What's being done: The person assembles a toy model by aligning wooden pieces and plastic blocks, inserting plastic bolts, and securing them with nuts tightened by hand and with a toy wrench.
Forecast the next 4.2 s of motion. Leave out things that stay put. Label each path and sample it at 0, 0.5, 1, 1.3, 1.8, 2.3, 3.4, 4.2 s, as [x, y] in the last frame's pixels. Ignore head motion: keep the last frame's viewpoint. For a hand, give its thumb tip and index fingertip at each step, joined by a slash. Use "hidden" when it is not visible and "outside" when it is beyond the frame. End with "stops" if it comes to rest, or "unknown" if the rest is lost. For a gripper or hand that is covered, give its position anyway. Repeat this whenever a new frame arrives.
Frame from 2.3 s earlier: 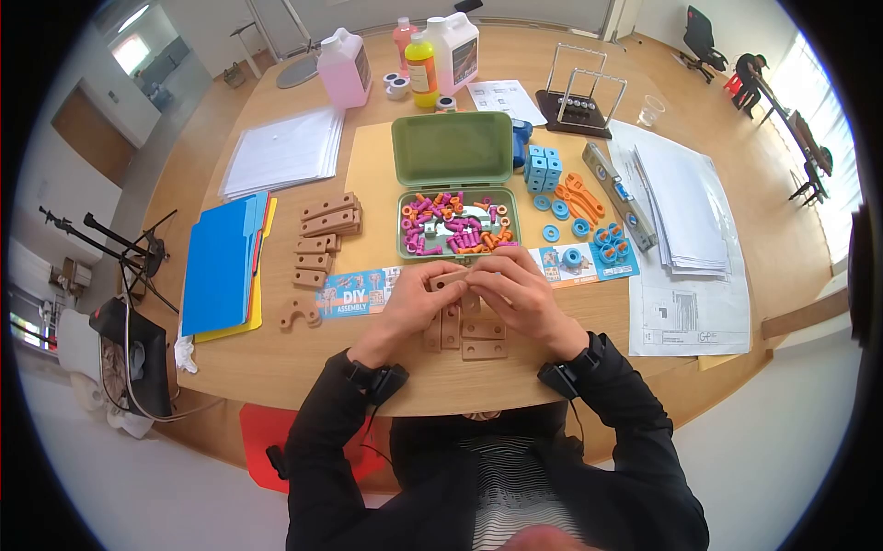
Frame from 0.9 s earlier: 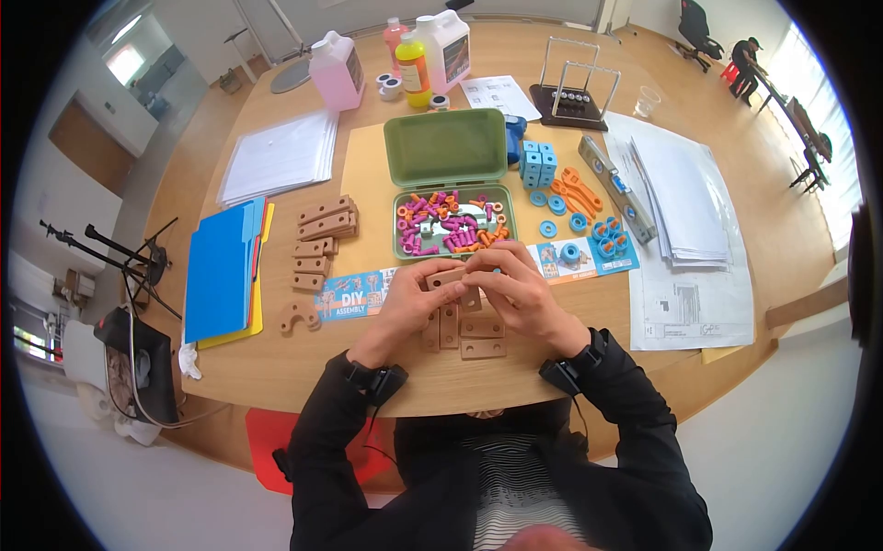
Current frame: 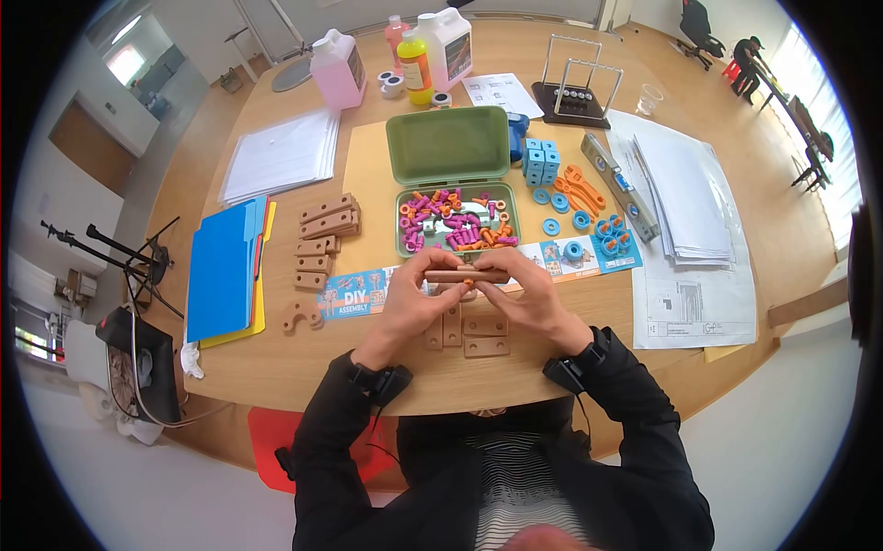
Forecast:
right hand: [482, 286]/[480, 262] [483, 293]/[482, 272] [497, 258]/[493, 234] [496, 261]/[491, 238] [497, 242]/[499, 217] [510, 234]/[501, 220] [504, 239]/[498, 231] [503, 234]/[500, 223]

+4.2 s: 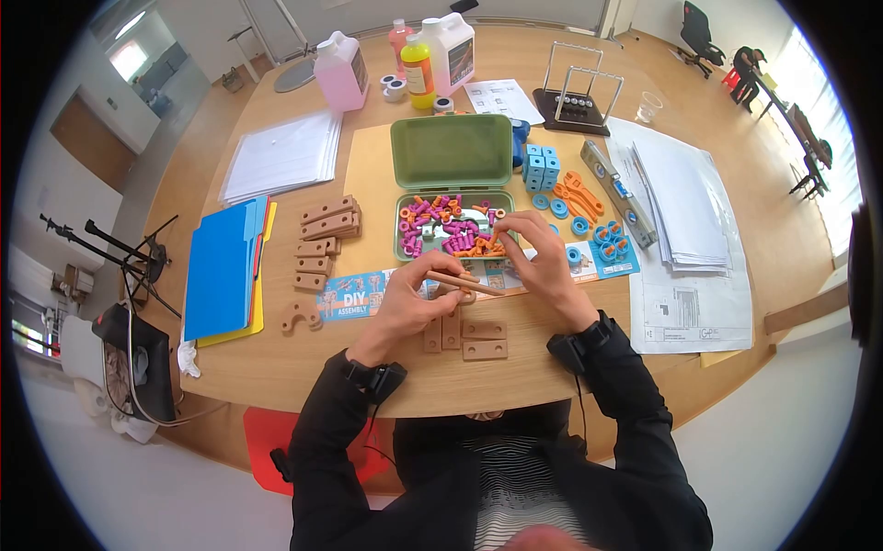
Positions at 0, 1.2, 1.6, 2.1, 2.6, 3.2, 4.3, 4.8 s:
orange plastic nut: [495, 234] [475, 280] [473, 282] [475, 285] hidden hidden hidden hidden
right hand: [503, 239]/[500, 228] [480, 274]/[470, 271] [480, 279]/[471, 278] [479, 282]/[474, 283] [476, 280]/[474, 283] [477, 283]/[477, 292] [474, 281]/[472, 286] [478, 280]/[474, 282]

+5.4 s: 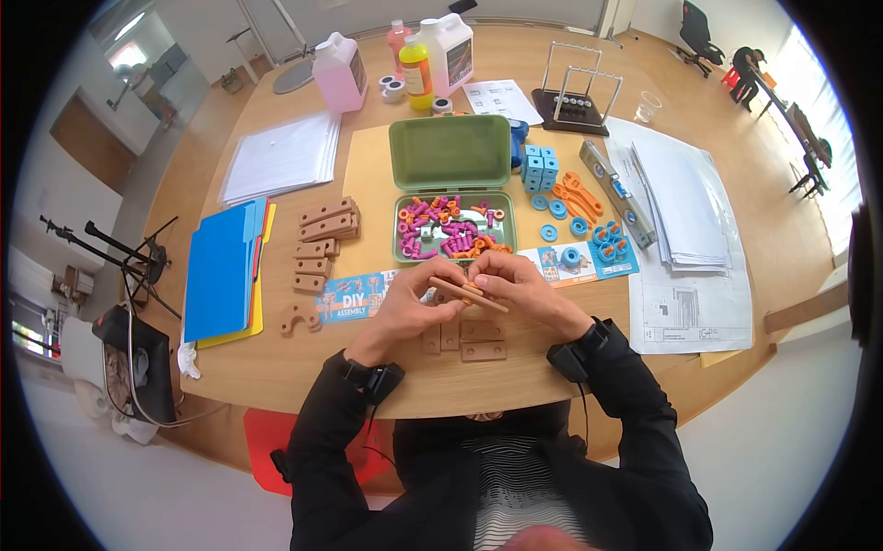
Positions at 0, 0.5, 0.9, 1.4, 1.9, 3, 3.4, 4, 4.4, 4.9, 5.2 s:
pair of wooden strips joined with an orange bolt: [469, 293] [468, 292] [470, 294] [471, 297] [469, 296] [469, 293] [471, 291] [471, 288] [466, 269] [455, 268] [454, 268]
left hand: [461, 308]/[463, 287] [460, 305]/[462, 284] [461, 307]/[463, 287] [462, 309]/[465, 287] [460, 307]/[465, 285] [463, 304]/[464, 282] [465, 305]/[466, 284] [466, 302]/[464, 280] [458, 281]/[450, 250] [458, 279]/[464, 258] [456, 282]/[463, 262]
right hand: [476, 279]/[471, 282] [476, 278]/[469, 281] [474, 280]/[470, 285] [474, 283]/[470, 286] [475, 283]/[473, 286] [475, 283]/[469, 286] [476, 282]/[469, 286] [476, 277]/[467, 283] [482, 262]/[474, 261] stops

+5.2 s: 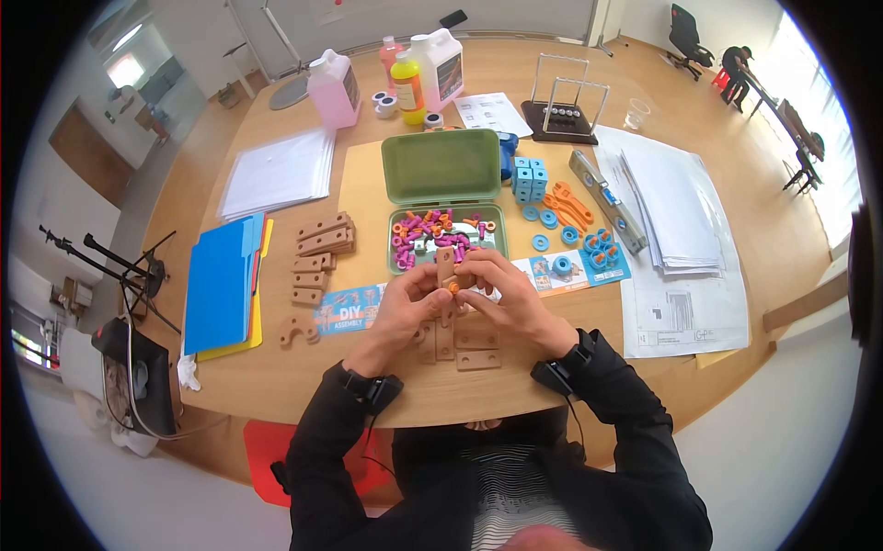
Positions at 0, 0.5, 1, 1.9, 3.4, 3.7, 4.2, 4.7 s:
orange toy wrench: [571, 202] [571, 202] [569, 198] [579, 192] [473, 273] [470, 273] [461, 271] [457, 276]
left hand: [449, 293]/[456, 273] [447, 289]/[453, 268] [441, 281]/[449, 262] [442, 279]/[451, 261] [451, 296]/[455, 272] [451, 297]/[454, 274] [441, 286]/[444, 266] [432, 283]/[436, 260]
right hand: [462, 298]/[460, 270] [479, 274]/[480, 252] [586, 213]/[584, 204] [588, 203]/[592, 197] [490, 265]/[484, 258] [487, 266]/[481, 258] [481, 271]/[479, 258] [474, 280]/[481, 281]

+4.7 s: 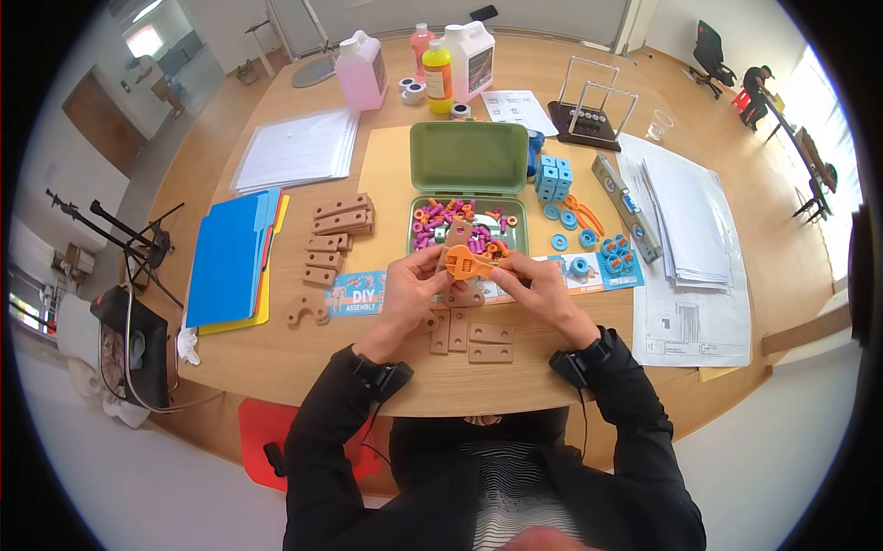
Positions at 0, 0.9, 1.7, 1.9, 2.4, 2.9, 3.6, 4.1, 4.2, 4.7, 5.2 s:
pair of wooden strips joined with an orange bolt: [458, 256] [477, 268] [469, 264] [470, 263] [465, 259] [467, 257] [467, 260] [476, 273] stops
orange toy wrench: [479, 267] [491, 270] [487, 269] [492, 269] [554, 226] stops
left hand: [452, 272]/[458, 249] [467, 288]/[472, 264] [462, 283]/[467, 257] [462, 281]/[467, 256] [459, 272]/[464, 252] [459, 268]/[466, 250] [458, 271]/[464, 248] [465, 281]/[469, 261] [456, 269]/[461, 258] [436, 258]/[448, 259] [449, 278]/[446, 263]
right hand: [496, 273]/[501, 274] [507, 266]/[503, 259] [503, 268]/[502, 262] [509, 267]/[507, 263] [564, 226]/[569, 224] [496, 267]/[500, 261] [489, 275]/[493, 270] [500, 266]/[502, 252] [503, 265]/[503, 252] [504, 267]/[504, 255] [497, 287]/[501, 260]

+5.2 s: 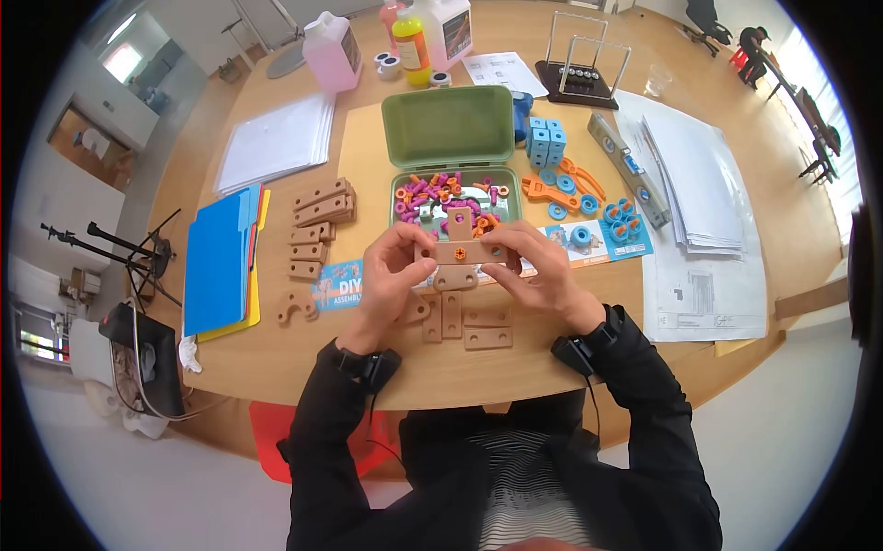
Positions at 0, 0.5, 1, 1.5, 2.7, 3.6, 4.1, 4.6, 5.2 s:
left hand: [433, 262]/[428, 246] [438, 260]/[436, 235] [440, 258]/[443, 228] [439, 256]/[443, 228] [436, 245]/[450, 260] [450, 255]/[458, 252] stops
right hand: [487, 268]/[487, 239] [485, 268]/[484, 238] [486, 266]/[483, 238] [486, 266]/[482, 238] [480, 276]/[474, 248] [594, 182]/[594, 174] [559, 182]/[568, 144] [561, 165]/[563, 139] [562, 158]/[565, 145]

